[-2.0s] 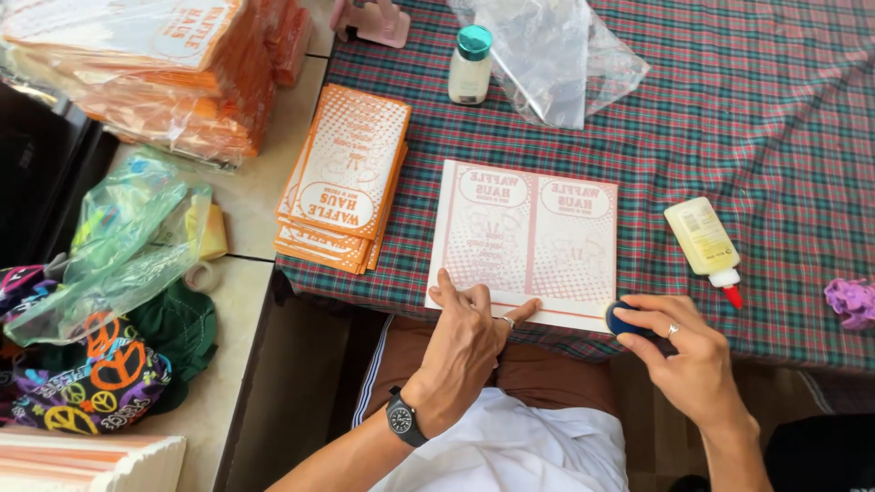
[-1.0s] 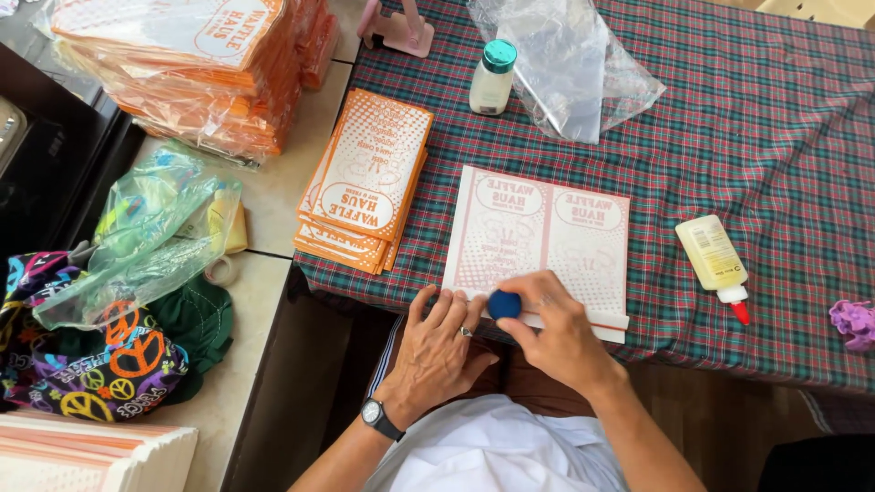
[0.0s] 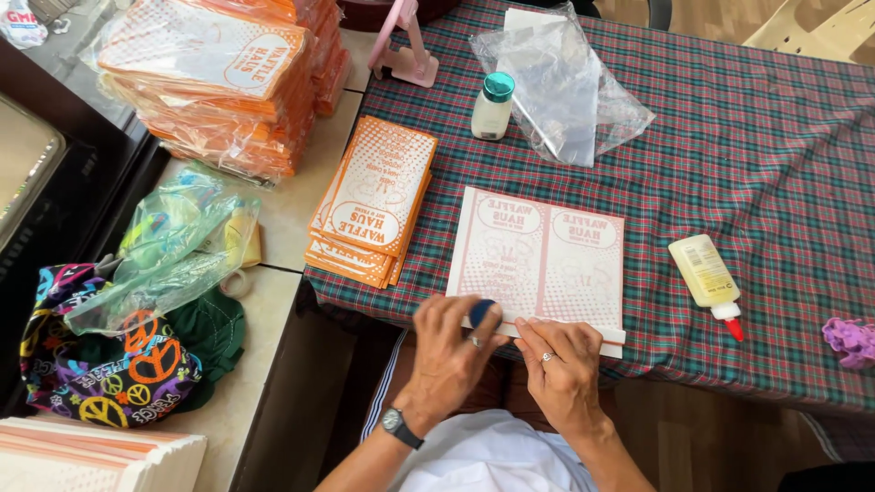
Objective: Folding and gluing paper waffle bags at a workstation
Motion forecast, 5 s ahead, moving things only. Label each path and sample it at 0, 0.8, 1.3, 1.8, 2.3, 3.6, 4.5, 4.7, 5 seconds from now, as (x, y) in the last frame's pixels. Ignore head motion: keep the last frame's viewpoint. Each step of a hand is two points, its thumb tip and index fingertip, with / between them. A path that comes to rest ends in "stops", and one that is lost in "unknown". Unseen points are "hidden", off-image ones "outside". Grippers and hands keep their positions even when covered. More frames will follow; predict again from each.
round blue lid: (481, 313) (420, 304) (412, 293) (405, 282) stops
orange and white Waffle Haus bag sheet: (539, 265) (541, 265) (545, 266) (546, 267) (558, 265) (540, 245) stops
left hand: (507, 337)/(499, 311) (445, 306)/(441, 287) (454, 309)/(452, 313) (457, 302)/(440, 322) (496, 335)/(509, 286) (535, 319)/(538, 330) (567, 322)/(566, 314) stops
right hand: (518, 338)/(515, 324) (521, 335)/(516, 324) (522, 333)/(518, 322) (515, 325)/(521, 319) (533, 310)/(529, 321) (592, 329)/(597, 327) (599, 321)/(602, 328) stops

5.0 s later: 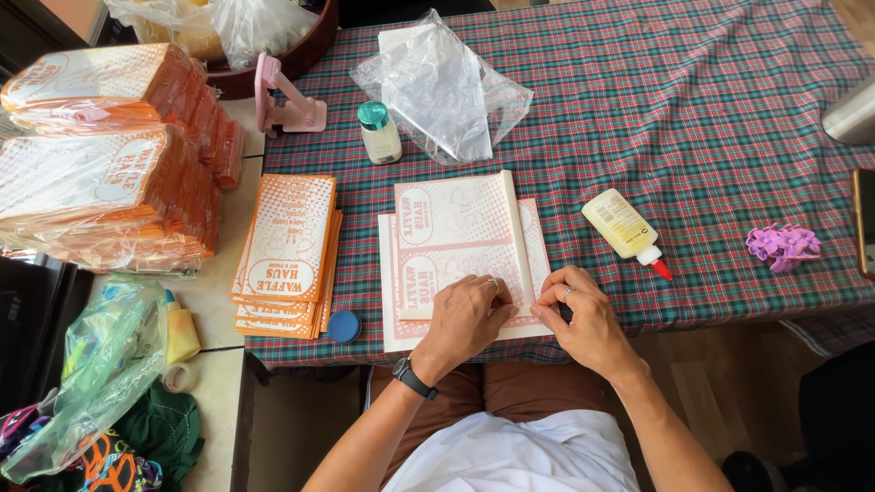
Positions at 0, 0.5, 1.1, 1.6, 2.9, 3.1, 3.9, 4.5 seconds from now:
left hand: (509, 309)/(504, 306) (510, 309)/(501, 309) (509, 308)/(505, 289) (467, 321)/(458, 310) (415, 321)/(399, 319) (401, 320)/(409, 316) (433, 351)/(438, 325) (369, 325)/(357, 302)
right hand: (535, 306)/(542, 315) (535, 308)/(542, 314) (546, 325)/(527, 322) (524, 343)/(506, 325) (499, 344)/(487, 321) (502, 346)/(490, 321) (494, 347)/(479, 324) (501, 351)/(482, 326)

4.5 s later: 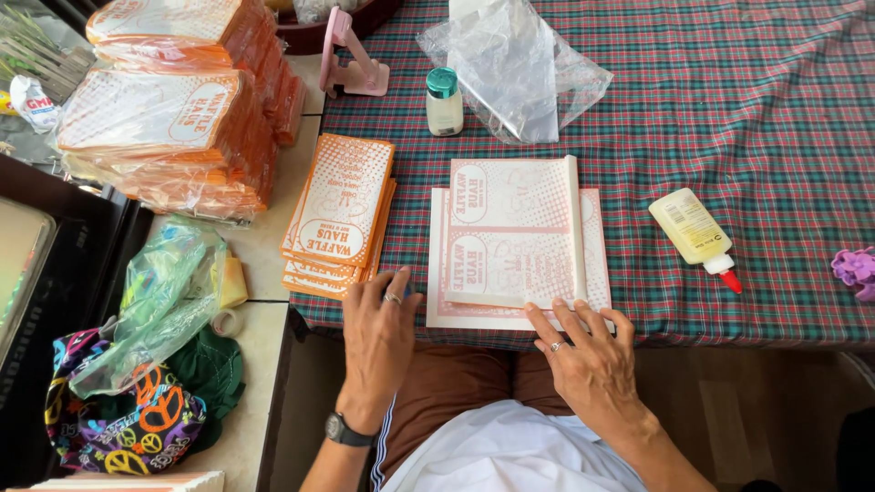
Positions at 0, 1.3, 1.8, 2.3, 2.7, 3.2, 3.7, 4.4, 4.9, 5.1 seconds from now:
round blue lid: (388, 287) (527, 303) (479, 294) (403, 293) (537, 311) (626, 312) (637, 311) (581, 207) (599, 177) (599, 177)
orange and white Waffle Haus bag sheet: (515, 232) (512, 233) (513, 233) (511, 232) (513, 234) (513, 232) (504, 240) (495, 247) (492, 247) (502, 269)
left hand: (415, 293)/(406, 268) (549, 313)/(550, 294) (482, 317)/(503, 287) (423, 296)/(421, 277) (532, 329)/(519, 296) (505, 332)/(490, 300) (508, 334)/(472, 308) (538, 338)/(543, 328) (521, 327)/(540, 320) (535, 356)/(560, 347)
right hand: (543, 338)/(529, 309) (592, 333)/(572, 286) (601, 334)/(573, 290) (595, 328)/(564, 289) (541, 330)/(538, 301) (609, 318)/(625, 312) (611, 308)/(629, 303) (560, 218)/(573, 200) (586, 233)/(589, 260) (583, 258)/(582, 256)

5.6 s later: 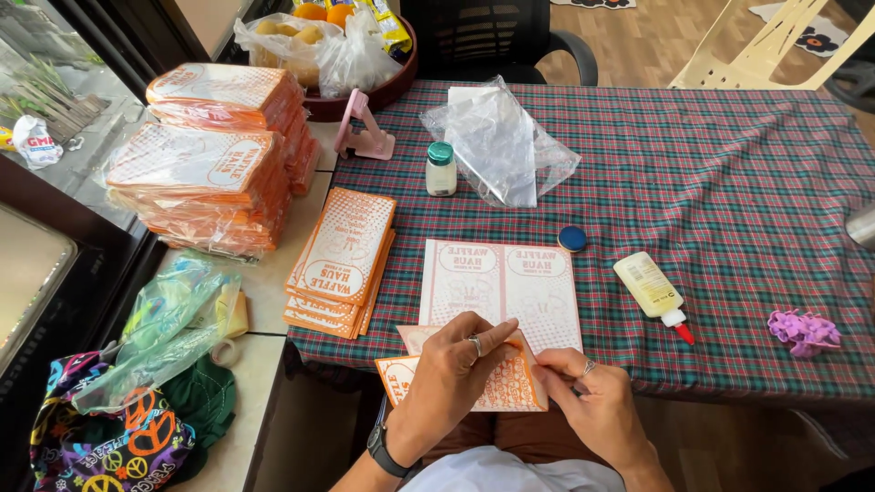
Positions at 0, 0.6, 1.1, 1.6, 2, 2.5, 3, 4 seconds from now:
orange and white Waffle Haus bag sheet: (472, 372) (481, 379) (475, 382) (483, 397) (491, 397) (484, 403) (505, 281) (498, 300)
left hand: (506, 348)/(515, 319) (504, 347)/(510, 341) (483, 343)/(479, 341) (485, 356)/(478, 350) (487, 363)/(482, 360) (480, 358)/(475, 359) (476, 340)/(486, 329) (475, 348)/(471, 358)
right hand: (539, 376)/(537, 363) (536, 385)/(532, 374) (543, 413)/(538, 406) (550, 401)/(561, 386) (555, 410)/(567, 393) (550, 411)/(554, 388) (541, 341)/(542, 336) (532, 353)/(526, 355)

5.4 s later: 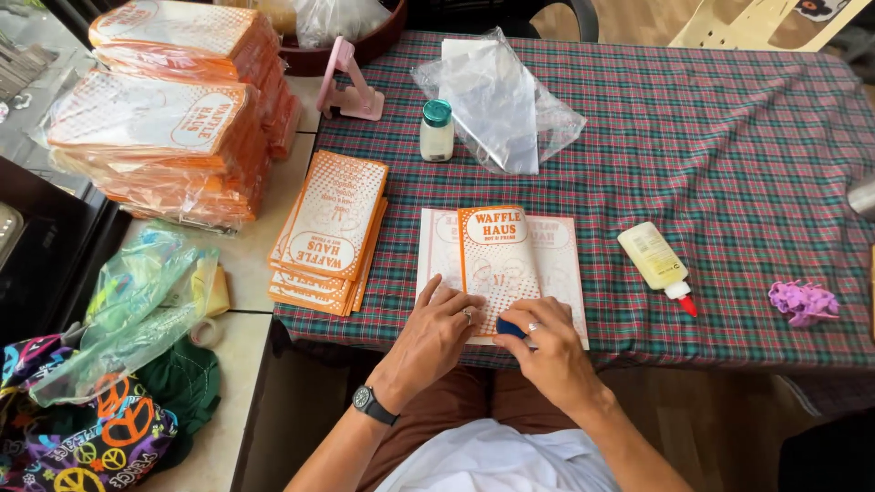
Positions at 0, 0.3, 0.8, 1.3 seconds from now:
round blue lid: (511, 327) (576, 305) (534, 230) (505, 267)
left hand: (477, 323)/(477, 325) (473, 322)/(499, 326) (485, 333)/(475, 346) (467, 310)/(482, 278)
right hand: (497, 338)/(503, 320) (557, 312)/(566, 294) (517, 236)/(525, 222) (490, 279)/(496, 263)

